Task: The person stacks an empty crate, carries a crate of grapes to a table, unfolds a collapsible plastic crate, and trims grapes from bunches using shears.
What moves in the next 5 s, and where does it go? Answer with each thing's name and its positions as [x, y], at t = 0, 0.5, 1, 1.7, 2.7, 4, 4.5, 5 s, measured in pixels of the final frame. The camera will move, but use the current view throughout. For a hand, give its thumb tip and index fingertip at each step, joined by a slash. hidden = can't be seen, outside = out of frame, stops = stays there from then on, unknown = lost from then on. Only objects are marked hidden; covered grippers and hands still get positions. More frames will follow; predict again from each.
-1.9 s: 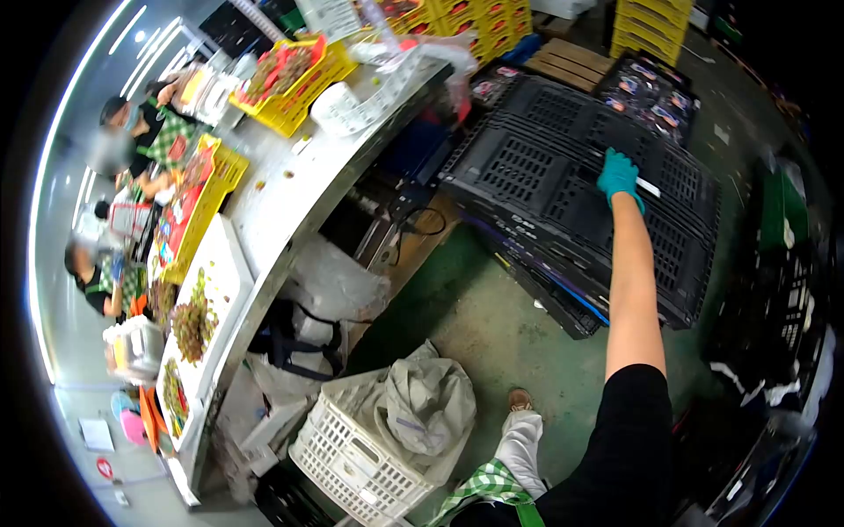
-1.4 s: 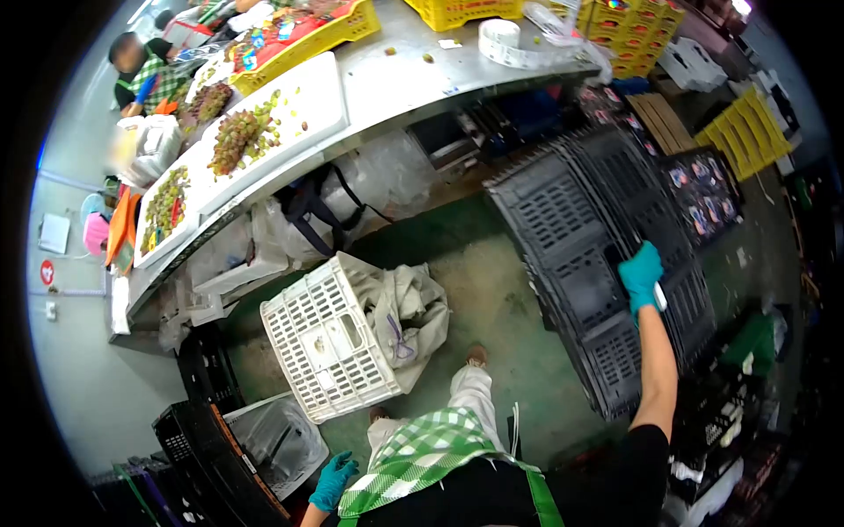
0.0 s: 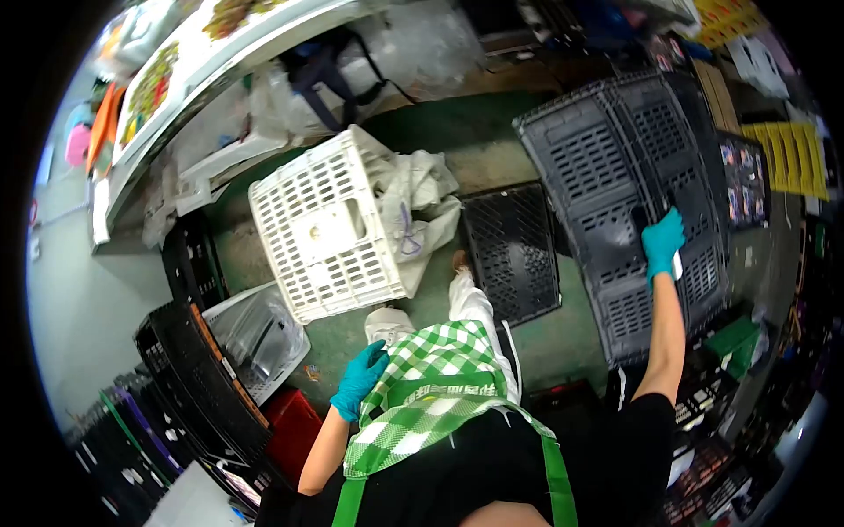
black collapsible crate with white label: [630, 211] [373, 254] [320, 238] [310, 239] [291, 237] [264, 214] [252, 215] [276, 215]
black collapsible crate with pink label: [512, 254] [512, 254] [512, 254] [512, 254] hidden [518, 247] [515, 249] [548, 273]
left hand: [386, 357]/[383, 343] [295, 411]/[299, 412] [274, 335]/[265, 324] [212, 319]/[209, 318] [278, 318]/[274, 321] [362, 256]/[331, 225] [339, 261]/[313, 229] [346, 267]/[324, 225]
right hand: [654, 222]/[670, 209] [369, 257]/[341, 238] [278, 241]/[270, 243] [289, 207]/[288, 200] [174, 181]/[157, 188] [476, 259]/[490, 252] [481, 243]/[494, 227] [564, 284]/[572, 266]

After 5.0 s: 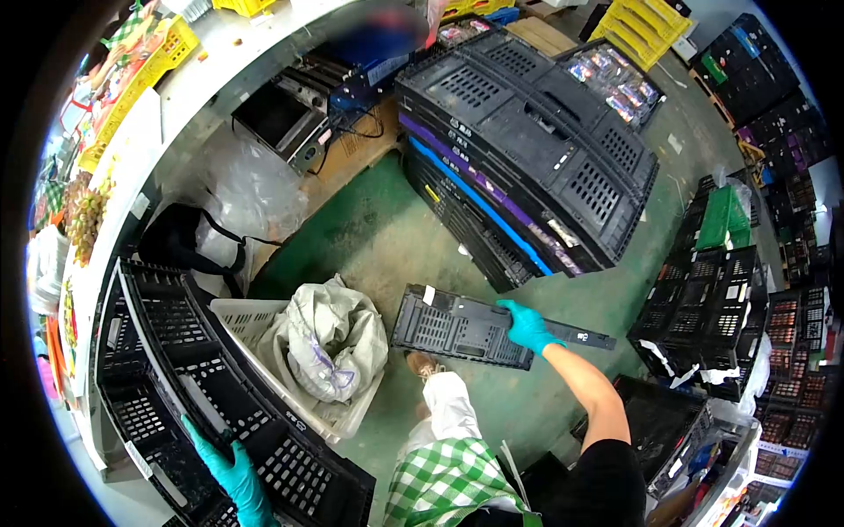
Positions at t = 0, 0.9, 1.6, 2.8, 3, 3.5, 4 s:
black collapsible crate with white label: [198, 415] [201, 429] [201, 429] [201, 429] [208, 435] [209, 435] [167, 399]
black collapsible crate with pink label: [481, 329] [630, 123] [553, 121] [547, 108] stops
left hand: [234, 450]/[186, 419] [696, 333]/[651, 276] [484, 342]/[464, 336] outside outside outside unknown

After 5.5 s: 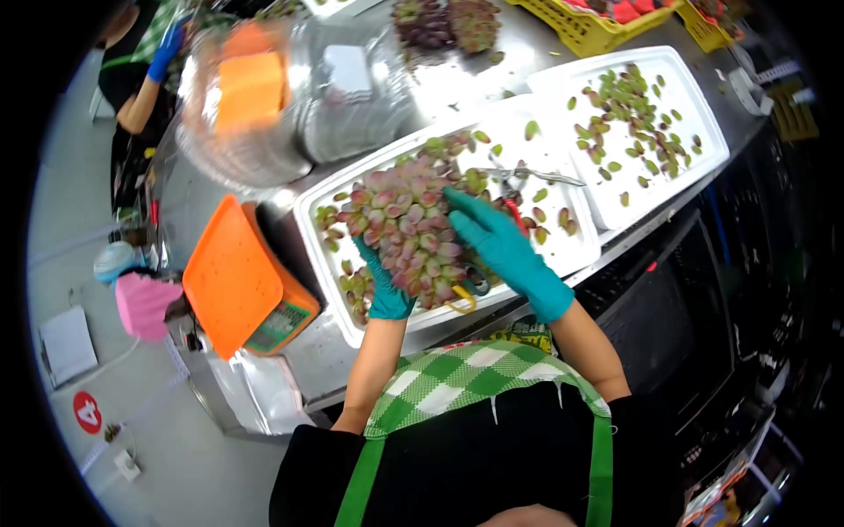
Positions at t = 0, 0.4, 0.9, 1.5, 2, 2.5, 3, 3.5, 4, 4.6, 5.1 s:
bunch of red-green grapes: [411, 227] [410, 255] [406, 260] [421, 269] [420, 273] [409, 267] [388, 265] [399, 266] [409, 271] [416, 279] [424, 278]
yellow-handled scissors: [467, 287] [467, 287] [467, 287] [467, 287] [467, 287] [467, 287] [465, 273] [417, 323] [427, 317] [439, 312] [450, 281]
left hand: [357, 226]/[403, 198] [360, 239]/[399, 222] [353, 253]/[394, 236] [371, 259]/[406, 244] [372, 259]/[407, 245] [338, 262]/[382, 240] [318, 270]/[364, 239] [345, 288]/[378, 265] [357, 288]/[387, 269] [362, 289]/[393, 268] [364, 274]/[409, 258]
right hand: [453, 223]/[452, 192] [392, 246]/[379, 221] [401, 241]/[381, 222] [407, 251]/[400, 247] [388, 247]/[359, 226] [457, 240]/[453, 202] [464, 287]/[468, 246] [416, 340]/[418, 294] [426, 335]/[431, 293] [433, 325]/[442, 292] [464, 293]/[449, 259]

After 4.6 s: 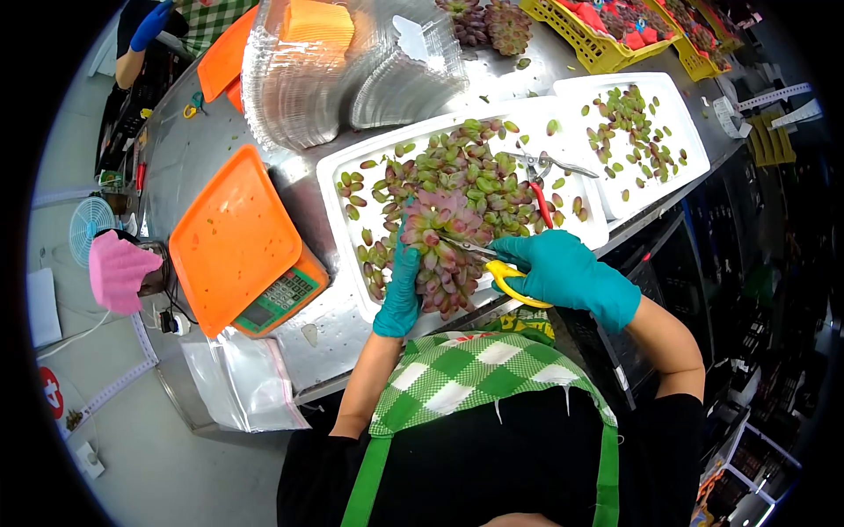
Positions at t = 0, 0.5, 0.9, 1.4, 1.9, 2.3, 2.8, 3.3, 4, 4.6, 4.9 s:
bunch of red-green grapes: [444, 250] [454, 248] [451, 254] [472, 257] [477, 264] [476, 251] [473, 253] [477, 255] [478, 253] stops
yellow-handled scissors: [497, 265] [512, 231] [510, 240] [524, 244] [499, 225] [503, 235] [502, 240] [509, 251] [458, 221] [480, 230] [508, 253]
left hand: [405, 246]/[430, 232] [413, 227]/[450, 222] [408, 229]/[453, 225] [436, 230]/[469, 231] [421, 226]/[486, 230] [447, 232]/[470, 216] [440, 230]/[468, 218] [451, 236]/[480, 222] [424, 219]/[488, 217] [424, 222]/[487, 221] [429, 224]/[479, 220]
right hand: [496, 275]/[497, 247] [522, 247]/[512, 211] [525, 261]/[519, 223] [555, 250]/[558, 241] [541, 234]/[549, 214] [563, 218]/[542, 190] [563, 231]/[539, 192] [560, 245]/[555, 217] [531, 238]/[523, 202] [538, 244]/[529, 197] [549, 260]/[546, 221]

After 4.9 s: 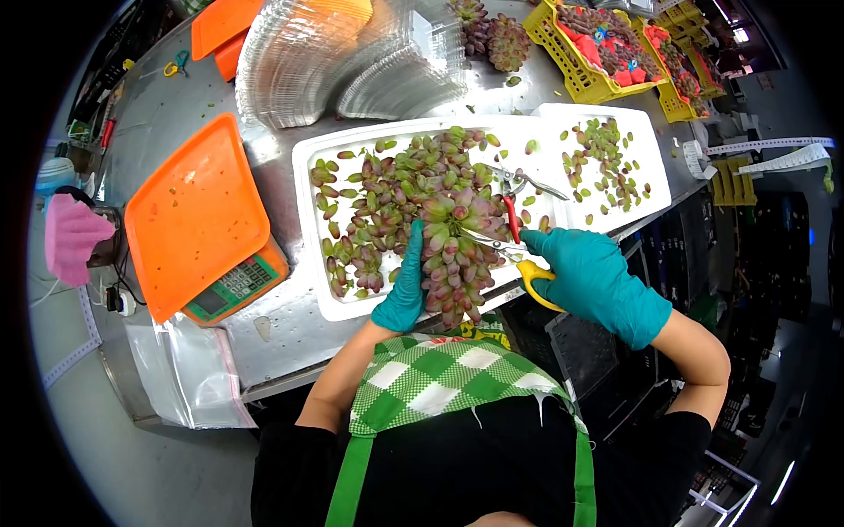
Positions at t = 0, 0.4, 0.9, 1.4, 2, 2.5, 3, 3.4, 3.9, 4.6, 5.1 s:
yellow-handled scissors: [524, 263] [523, 261] [523, 261] [530, 267] [513, 282] [528, 269] [531, 261] [525, 270] [533, 243] [494, 236] hidden
left hand: [412, 225]/[459, 227] [417, 227]/[457, 226] [422, 233]/[443, 218] [417, 229]/[465, 230] [412, 236]/[435, 232] [424, 234]/[446, 224] [441, 230]/[456, 215] [433, 230]/[465, 228] [415, 231]/[440, 219] [430, 233]/[448, 219] [440, 242]/[454, 224]
right hand: [532, 273]/[531, 236] [532, 277]/[532, 237] [535, 277]/[533, 241] [536, 275]/[534, 247] [519, 292]/[512, 255] [535, 274]/[534, 233] [541, 259]/[538, 212] [520, 290]/[514, 254] [534, 257]/[540, 219] [539, 239]/[520, 204] [532, 238]/[536, 235]

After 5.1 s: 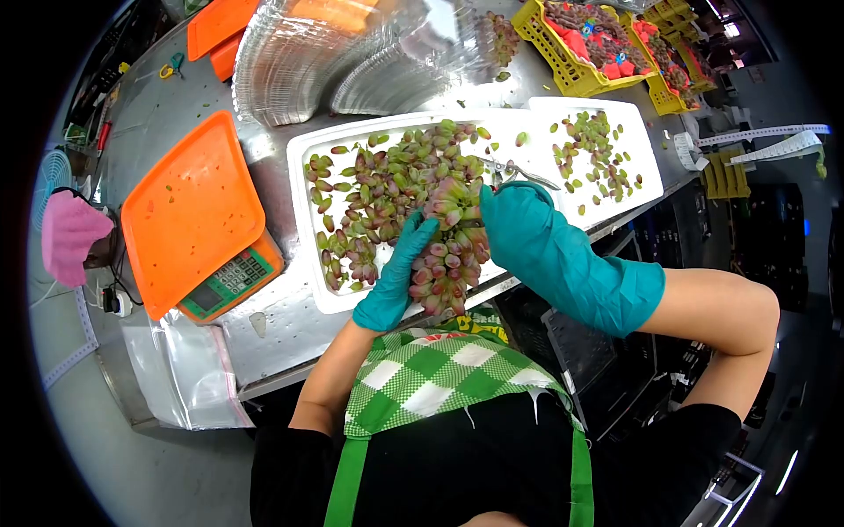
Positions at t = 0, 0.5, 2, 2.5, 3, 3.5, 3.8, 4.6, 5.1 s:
bunch of red-green grapes: [451, 244] [452, 246] [455, 244] [453, 244] [450, 244] [443, 240] [448, 241] [445, 235] [428, 229]
yellow-handled scissors: hidden hidden [493, 225] [516, 245] [512, 238] [517, 236] [514, 245] [496, 271] [488, 225]
left hand: [433, 224]/[447, 210] [420, 218]/[457, 220] [428, 222]/[443, 211] [419, 220]/[436, 205] [415, 223]/[429, 205] [395, 220]/[439, 215] [402, 221]/[446, 217] [402, 229]/[418, 211] [376, 216]/[416, 198]
right hand: [524, 218]/[528, 214] [516, 212]/[505, 200] [519, 212]/[512, 196] [539, 242]/[527, 221] [530, 237]/[531, 224] [531, 236]/[502, 192] [530, 237]/[505, 196] [487, 284]/[484, 300] [468, 220]/[468, 200]

